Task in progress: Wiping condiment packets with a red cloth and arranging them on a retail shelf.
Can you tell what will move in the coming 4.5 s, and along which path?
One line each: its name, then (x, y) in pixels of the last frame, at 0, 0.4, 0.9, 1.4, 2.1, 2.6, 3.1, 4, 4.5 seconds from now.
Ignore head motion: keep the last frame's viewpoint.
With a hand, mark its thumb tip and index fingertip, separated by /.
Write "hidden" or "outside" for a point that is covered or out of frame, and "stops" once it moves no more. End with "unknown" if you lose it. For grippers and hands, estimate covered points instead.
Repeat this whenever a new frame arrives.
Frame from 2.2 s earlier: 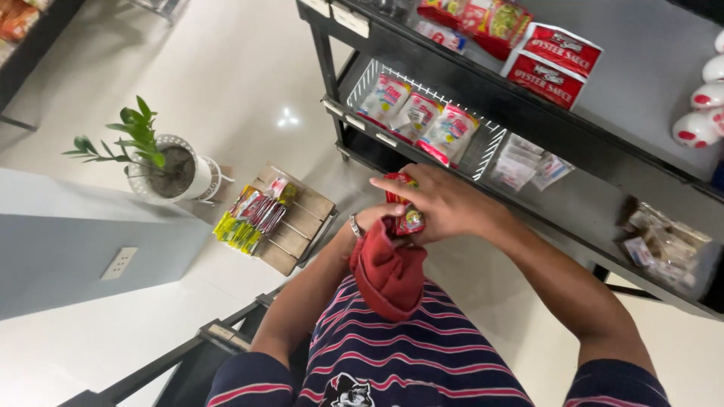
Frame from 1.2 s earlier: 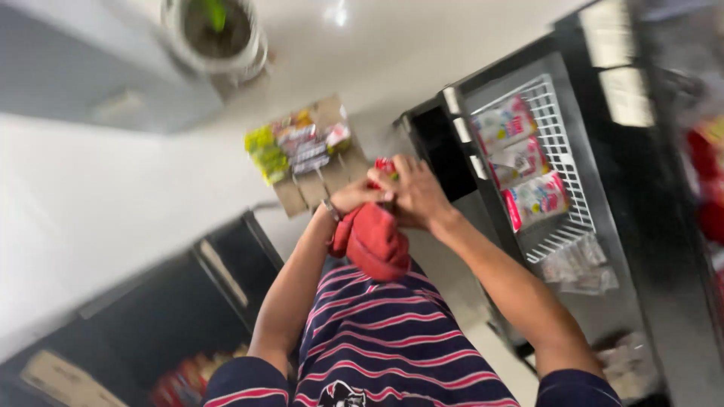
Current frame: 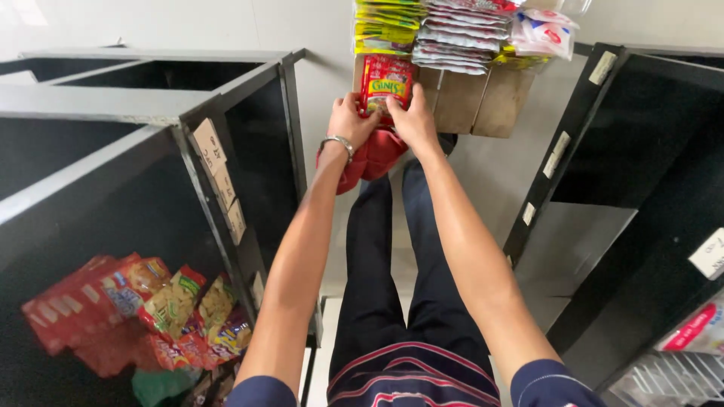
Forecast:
red cloth: (371, 158) (377, 159) (376, 159) (420, 172) (450, 145) (450, 139) (448, 150) (454, 139) (448, 150)
stack of red Ginisa packets: (387, 86) (389, 83) (391, 102) stops
few red oyster sauce sachets: (481, 13) (481, 13) (481, 13) (481, 13) (464, 5) (452, 71) (456, 90) (463, 69) (503, 72)
left hand: (379, 114)/(359, 96) (384, 107)/(367, 81) (373, 115)/(342, 85) (416, 156)/(412, 138) (455, 118)/(432, 81) (453, 113)/(427, 72) (457, 117)/(424, 59) (454, 119)/(426, 78) (453, 130)/(435, 91)
right hand: (389, 97)/(407, 87) (393, 93)/(407, 80) (403, 101)/(429, 73) (422, 164)/(437, 144) (465, 86)/(489, 6) (468, 69)/(491, 25) (486, 90)/(478, 73) (484, 65)/(473, 58) (505, 89)/(511, 53)

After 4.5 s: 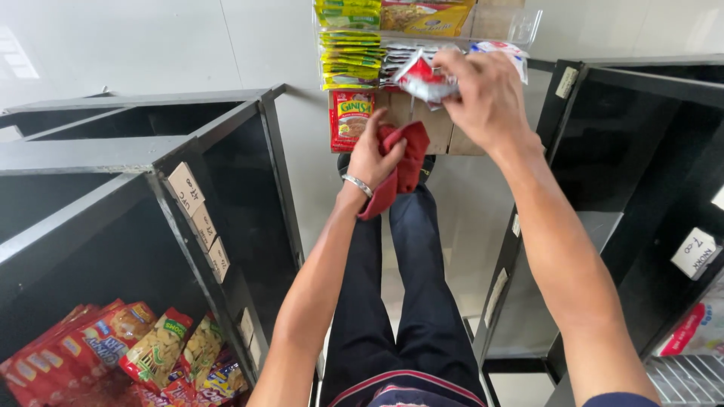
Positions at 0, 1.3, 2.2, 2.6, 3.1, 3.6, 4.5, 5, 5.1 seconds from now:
red cloth: (400, 161) (411, 171) (416, 160) (419, 154) (342, 109) (365, 111) (378, 114) (373, 112) (372, 112)
few red oyster sauce sachets: (424, 79) (422, 110) stops
bunch of red and silver oyster sauce sachets: (402, 59) (395, 68) (409, 55) (412, 62) (424, 57) (442, 44) (450, 32) (465, 64) (444, 93)
clear plastic organizer tray: (421, 41) (421, 41) (420, 35) (420, 39) (423, 34) (446, 25) (445, 18) (442, 32) (445, 32)
left hand: (402, 141)/(382, 105) (418, 150)/(401, 119) (426, 141)/(401, 85) (425, 143)/(402, 92) (328, 74)/(299, 51) (353, 80)/(338, 53) (374, 88)/(343, 42) (366, 84)/(344, 41) (364, 85)/(344, 43)
right hand: (440, 98)/(439, 64) (410, 80)/(406, 64) (424, 71)/(418, 69) (426, 77)/(420, 75) (436, 74)/(431, 72) (460, 58)/(455, 57) (470, 50)/(471, 51) (484, 80)/(501, 72) (467, 106)/(476, 92)

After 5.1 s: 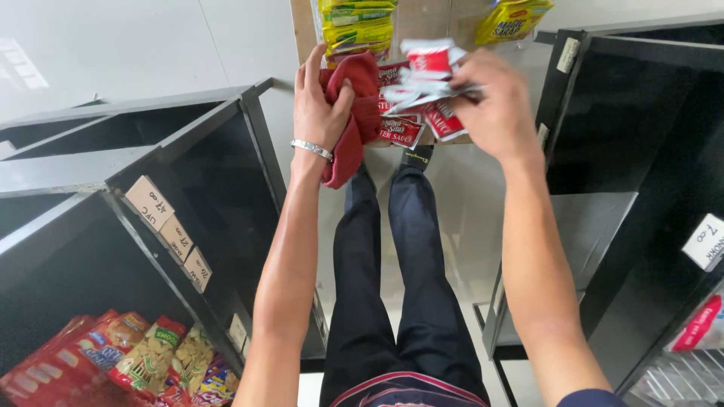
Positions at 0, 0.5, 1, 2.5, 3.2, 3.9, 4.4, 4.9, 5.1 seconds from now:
red cloth: (354, 111) (349, 112) (350, 154) (384, 168) (389, 243) (364, 258) (408, 201) (430, 131) (426, 108)
single red Ginisa packet: hidden hidden hidden (338, 110) (380, 208) (296, 189) (303, 123) stops
bunch of red and silver oyster sauce sachets: (428, 85) (414, 91) (402, 106) stops
clear plastic organizer tray: (424, 20) (429, 22) (399, 27) (399, 27) (399, 27) (399, 27) (399, 27) (399, 27) (382, 6)
bunch of white and yellow seasoning sachets: (512, 19) (512, 19) (512, 19) (512, 19) (512, 19) (512, 19) (512, 19) (512, 19) outside
left hand: (343, 84)/(318, 42) (339, 83)/(315, 42) (334, 132)/(312, 104) (353, 117)/(352, 88) (375, 215)/(371, 200) (303, 184)/(279, 161) (327, 147)/(296, 116) (414, 133)/(446, 69) (421, 113)/(427, 55)
right hand: (449, 98)/(456, 84) (423, 103)/(450, 66) (419, 120)/(446, 87) (385, 157)/(395, 126) (386, 216)/(381, 187) (367, 239)/(376, 181) (429, 183)/(441, 156) (466, 80)/outside (466, 54)/outside

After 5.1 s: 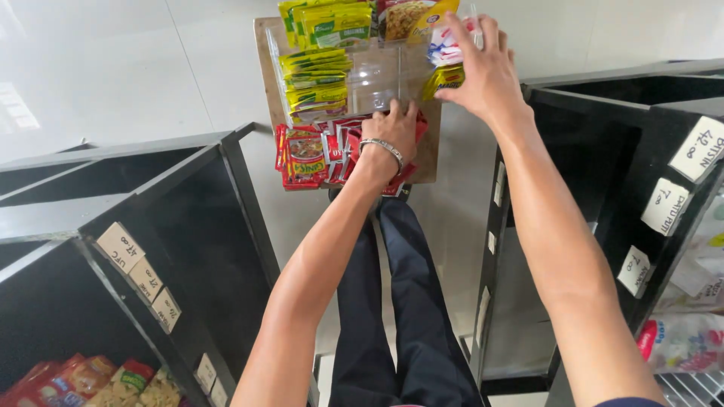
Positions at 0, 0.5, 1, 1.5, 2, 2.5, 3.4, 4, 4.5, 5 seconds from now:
red cloth: (412, 141) (408, 134) (413, 120) (406, 126) (399, 130) (377, 188) (315, 130) (300, 279) outside outside
clear plastic organizer tray: (373, 62) (374, 59) (381, 59) (389, 71) (389, 71) (389, 71) (387, 62) (384, 104) (384, 287) outside
bunch of white and yellow seasoning sachets: (450, 57) (443, 66) (473, 132) (447, 124) (441, 122) (419, 141) (416, 149) (416, 149) hidden hidden
stack of yellow seasoning packets: (316, 83) (316, 83) (316, 83) (316, 83) (316, 83) (316, 83) (316, 83) (316, 83) (329, 263) (295, 317)
left hand: (408, 145)/(410, 99) (403, 140)/(407, 98) (396, 127)/(405, 92) (396, 121)/(402, 92) (381, 135)/(386, 98) (363, 195)/(361, 159) (293, 83)/(296, 85) (286, 219)/(278, 161) (275, 363)/(273, 293) outside/(209, 360)
right hand: (442, 98)/(449, 17) (440, 85)/(438, 65) (479, 124)/(486, 109) (427, 125)/(481, 84) (433, 130)/(474, 106) (441, 124)/(450, 107) (485, 52)/(492, 43) outside outside outside

